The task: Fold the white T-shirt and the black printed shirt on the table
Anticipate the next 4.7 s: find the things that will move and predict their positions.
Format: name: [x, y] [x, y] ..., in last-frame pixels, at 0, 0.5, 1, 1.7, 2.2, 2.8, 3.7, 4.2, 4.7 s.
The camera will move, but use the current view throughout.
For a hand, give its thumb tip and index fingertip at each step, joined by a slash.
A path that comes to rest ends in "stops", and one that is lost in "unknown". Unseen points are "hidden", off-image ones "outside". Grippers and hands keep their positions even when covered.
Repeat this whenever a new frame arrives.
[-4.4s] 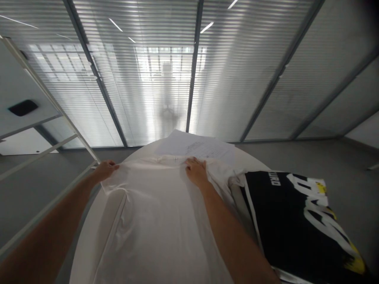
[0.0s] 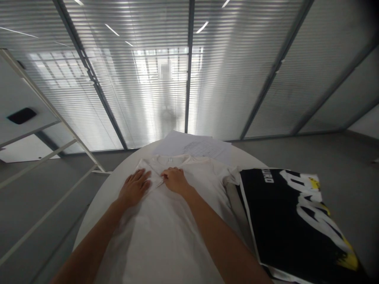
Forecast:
white T-shirt: [165, 221] [178, 224] [175, 230] [176, 231] [176, 229] [177, 229] [193, 222] [192, 221] [175, 225]
left hand: [149, 182]/[151, 172] [147, 184]/[149, 173] [146, 183]/[148, 173] [146, 183]/[148, 174] [146, 183]/[148, 174] [150, 172]/[153, 168] [203, 156]/[202, 159] [205, 153]/[206, 153] [126, 180]/[128, 180]
right hand: [166, 176]/[162, 176] [218, 158]/[221, 155] [229, 163]/[230, 166] [187, 167]/[186, 163] [212, 186]/[213, 184] [215, 193]/[219, 187] [221, 192]/[221, 192] [222, 189]/[221, 189] [215, 184]/[218, 185]

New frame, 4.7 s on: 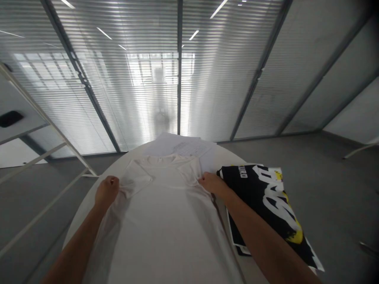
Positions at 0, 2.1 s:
left hand: [117, 180]/[120, 180] [168, 157]/[171, 159]
right hand: [200, 180]/[204, 181] [183, 154]/[181, 151]

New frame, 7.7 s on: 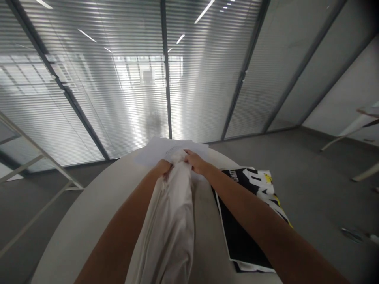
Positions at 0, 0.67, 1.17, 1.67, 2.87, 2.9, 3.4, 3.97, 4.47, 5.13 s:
white T-shirt: [169, 219] [170, 217] [171, 217] [169, 224] [174, 268] [173, 268] [174, 278] outside outside outside
right hand: [184, 160]/[180, 151] [185, 159]/[185, 146] [187, 159]/[186, 158] [185, 185]/[186, 181] outside outside outside outside outside outside/[206, 277]

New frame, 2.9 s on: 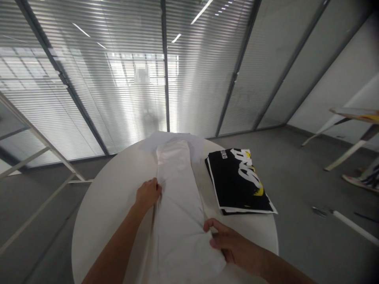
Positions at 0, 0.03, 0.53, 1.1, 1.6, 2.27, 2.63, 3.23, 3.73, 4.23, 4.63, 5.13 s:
white T-shirt: [181, 211] [180, 212] [182, 216] [183, 218] [184, 215] [181, 215] [179, 207] [179, 208] [179, 210] [180, 209] [178, 202] [177, 202]
left hand: [158, 185]/[157, 187] [158, 185]/[157, 187] [158, 195]/[160, 191] outside/[166, 272] outside [152, 211]/[154, 222] [164, 205]/[158, 192] [155, 223]/[159, 204] [150, 241]/[165, 229] [156, 249]/[163, 241] [152, 238]/[158, 232] [151, 239]/[158, 229]
right hand: [212, 243]/[205, 231] [212, 249]/[204, 231] [230, 270]/[210, 244] [224, 267]/[211, 264] [224, 265]/[214, 264] [209, 208]/[203, 210] [198, 195]/[198, 192] [203, 201]/[199, 192] [210, 225]/[190, 226] [217, 236]/[199, 241] [210, 242]/[201, 235] [205, 226]/[196, 217]

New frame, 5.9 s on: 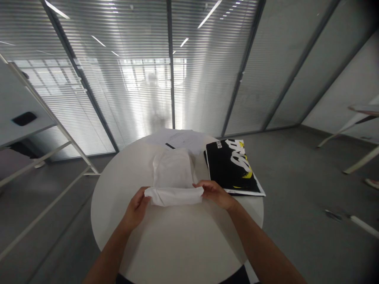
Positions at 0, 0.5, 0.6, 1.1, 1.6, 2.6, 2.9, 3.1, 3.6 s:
white T-shirt: [174, 180] [172, 185] [172, 183] [170, 182] [169, 181] [171, 180] [171, 180] [172, 179] [173, 188]
left hand: [150, 194]/[153, 191] [146, 186]/[149, 186] [148, 181]/[150, 183] [147, 176]/[149, 175] [149, 186]/[148, 174] [155, 201]/[152, 210] [155, 200]/[154, 206] [151, 196]/[151, 201] [148, 204]/[146, 207]
right hand: [200, 194]/[198, 192] [196, 182]/[193, 184] [194, 176]/[192, 180] [190, 169]/[188, 172] [188, 174]/[188, 166] [192, 179]/[192, 174] [192, 179]/[191, 175] [194, 175]/[194, 172] [195, 179]/[194, 181]

